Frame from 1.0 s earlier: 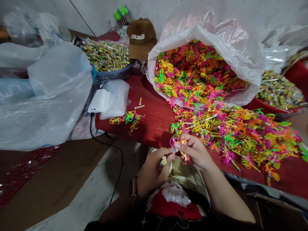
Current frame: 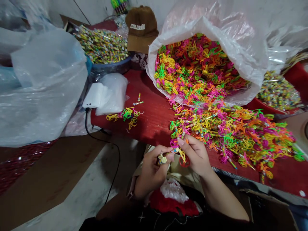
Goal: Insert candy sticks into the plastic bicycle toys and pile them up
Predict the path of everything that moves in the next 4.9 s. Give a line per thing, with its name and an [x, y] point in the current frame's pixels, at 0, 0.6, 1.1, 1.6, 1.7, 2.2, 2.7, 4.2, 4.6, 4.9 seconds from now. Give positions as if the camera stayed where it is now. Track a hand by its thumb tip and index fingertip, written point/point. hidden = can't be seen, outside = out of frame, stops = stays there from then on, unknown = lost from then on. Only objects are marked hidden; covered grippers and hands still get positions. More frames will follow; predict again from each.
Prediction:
pink, yellow and orange bicycle toy: [179, 151] [178, 151] [164, 132] [163, 132] [163, 132] [163, 132] [163, 132] [163, 132] hidden hidden
green, orange and pink bicycle toy: hidden hidden hidden [173, 101] [178, 99] [186, 128] [186, 146] [169, 138] hidden hidden
bunch of wrapped candy sticks: [163, 159] [164, 163] [153, 144] [161, 142] [160, 141] [154, 136] [169, 149] [156, 146] [160, 144] [162, 143]
left hand: [172, 155]/[174, 155] [172, 157]/[173, 161] [159, 139]/[160, 137] [165, 140]/[169, 134] [163, 142]/[168, 135] [156, 137]/[154, 130] [179, 148]/[179, 147] [161, 139]/[163, 141] [166, 135]/[170, 129] [163, 136]/[169, 131]
right hand: [179, 140]/[186, 153] [177, 138]/[185, 152] [167, 121]/[173, 128] [174, 106]/[174, 103] [178, 99]/[180, 95] [184, 119]/[183, 116] [190, 134]/[190, 135] [171, 121]/[172, 124] [171, 102]/[170, 97] [170, 101]/[169, 95]

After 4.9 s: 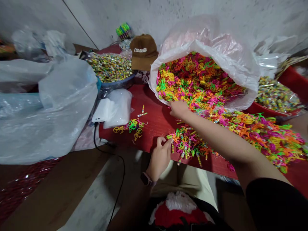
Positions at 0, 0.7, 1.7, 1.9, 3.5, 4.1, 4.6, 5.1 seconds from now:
pink and green bicycle toy: [171, 105] [188, 149] [186, 153] [186, 154] hidden hidden hidden hidden
bunch of wrapped candy sticks: [168, 154] [175, 150] [180, 156] [181, 158] hidden hidden hidden hidden
green and orange bicycle toy with pink wheel: hidden hidden hidden hidden hidden hidden [196, 98] [181, 109]
pink bicycle toy with orange wheel: hidden hidden hidden hidden hidden [179, 115] [169, 121] [169, 121]
yellow-green wrapped candy stick: [142, 115] [142, 115] [142, 115] [142, 115] [157, 114] [158, 114] [157, 111] [164, 113]
orange-yellow wrapped candy stick: [143, 109] [143, 109] [143, 109] [143, 109] hidden hidden hidden [163, 111]
left hand: [168, 146]/[173, 140] [177, 152]/[176, 148] [181, 159]/[186, 154] [182, 160]/[186, 157] [154, 115]/[153, 112] [157, 117]/[156, 114] [155, 116]/[156, 112] [169, 110]/[164, 112]
right hand: [172, 111]/[171, 106] [187, 137]/[186, 141] [188, 143]/[188, 151] [189, 147]/[189, 159] [182, 99]/[181, 94] [194, 102]/[193, 94] [193, 101]/[193, 94] [182, 106]/[185, 106]

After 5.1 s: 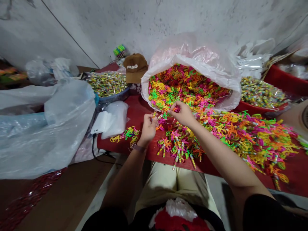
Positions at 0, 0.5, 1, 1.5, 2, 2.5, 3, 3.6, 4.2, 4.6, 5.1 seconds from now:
green and orange bicycle toy with pink wheel: [168, 113] [166, 116] [166, 115] [164, 114] [162, 114] [161, 114] [163, 117] [166, 116] [170, 123] [169, 126] [170, 135]
yellow-green wrapped candy stick: [154, 118] [159, 124] [159, 120] [156, 116] [153, 118] [154, 117] [155, 119] [157, 120] [157, 125] [158, 130] [159, 139]
orange-yellow wrapped candy stick: [153, 117] [159, 127] hidden hidden hidden hidden hidden hidden hidden hidden hidden
left hand: [158, 115]/[154, 118] [162, 120]/[157, 121] [160, 119]/[156, 119] [159, 116]/[160, 111] [157, 117]/[158, 113] [159, 117]/[159, 114] [158, 117]/[160, 114] [158, 118]/[161, 114] [159, 131]/[164, 124] [157, 131]/[161, 126] [166, 137]/[160, 133]
right hand: [169, 111]/[172, 110] [169, 116]/[168, 117] [169, 113]/[173, 112] [165, 113]/[169, 106] [163, 115]/[162, 109] [163, 118]/[164, 110] [166, 118]/[167, 118] [166, 116]/[168, 120] [172, 124]/[172, 120] [170, 129]/[171, 123] [174, 138]/[169, 130]

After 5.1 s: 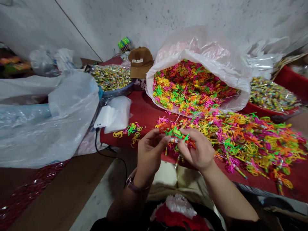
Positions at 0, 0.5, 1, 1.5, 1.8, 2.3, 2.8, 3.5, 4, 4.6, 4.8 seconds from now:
green and orange bicycle toy with pink wheel: [177, 134] [192, 146] [217, 155] [225, 159] [225, 159] [224, 159] [222, 156] [221, 157] [223, 144] [215, 170] [218, 168]
yellow-green wrapped candy stick: [170, 140] [187, 157] [216, 171] [223, 174] [223, 174] [222, 174] [225, 175] [226, 176] [206, 162] hidden hidden
left hand: [172, 137]/[166, 132] [190, 150]/[180, 151] [218, 165]/[204, 162] [224, 167]/[208, 164] [222, 166]/[208, 161] [224, 165]/[209, 159] [227, 165]/[208, 158] [227, 167]/[209, 158] [207, 156]/[202, 149] [205, 163]/[196, 176] [209, 161]/[202, 175]
right hand: [180, 138]/[178, 130] [196, 149]/[193, 141] [215, 156]/[220, 151] [222, 157]/[227, 154] [225, 160]/[228, 155] [224, 158]/[228, 156] [221, 151]/[217, 148] [221, 157]/[219, 148] [228, 146]/[227, 141] [215, 170]/[213, 162] [219, 171]/[219, 163]

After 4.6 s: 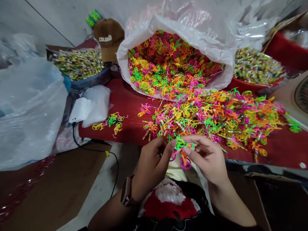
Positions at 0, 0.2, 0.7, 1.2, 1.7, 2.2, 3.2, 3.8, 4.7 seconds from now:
green and orange bicycle toy with pink wheel: [183, 148] [187, 145] [189, 150] [190, 153] [195, 153] [190, 151] [172, 138] [164, 139] [172, 141]
small green and pink bicycle piece: hidden hidden [183, 147] [183, 156] [185, 162] [178, 159] [135, 120] stops
yellow-green wrapped candy stick: hidden hidden hidden hidden hidden hidden hidden [154, 140] [160, 145]
left hand: [174, 142]/[166, 156] [177, 140]/[172, 154] [185, 152]/[178, 163] [186, 151]/[177, 164] [191, 153]/[177, 168] [183, 155]/[169, 166] [138, 129]/[134, 122] [157, 142]/[156, 138] [165, 146]/[153, 147]
right hand: [183, 147]/[182, 140] [188, 148]/[188, 140] [191, 153]/[191, 146] [190, 153]/[192, 149] [195, 152]/[198, 148] [189, 151]/[194, 141] [174, 138]/[173, 130] [167, 138]/[170, 140] [175, 140]/[175, 145]

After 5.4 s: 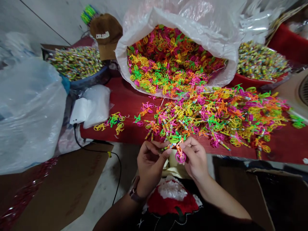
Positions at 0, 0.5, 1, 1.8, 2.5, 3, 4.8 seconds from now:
green and orange bicycle toy with pink wheel: [178, 147] [181, 149] [178, 152] [169, 145] [167, 144] [180, 111] hidden
yellow-green wrapped candy stick: [167, 148] [172, 156] [170, 159] [165, 148] [166, 149] hidden hidden
left hand: [170, 150]/[157, 154] [177, 158]/[161, 166] [174, 160]/[157, 170] [163, 151]/[168, 150] [166, 152]/[169, 153] [136, 127]/[136, 122] [104, 64]/[99, 65]
right hand: [180, 142]/[182, 149] [186, 142]/[187, 151] [183, 144]/[184, 153] [173, 142]/[174, 149] [169, 141]/[170, 149] [174, 108]/[175, 104] unknown

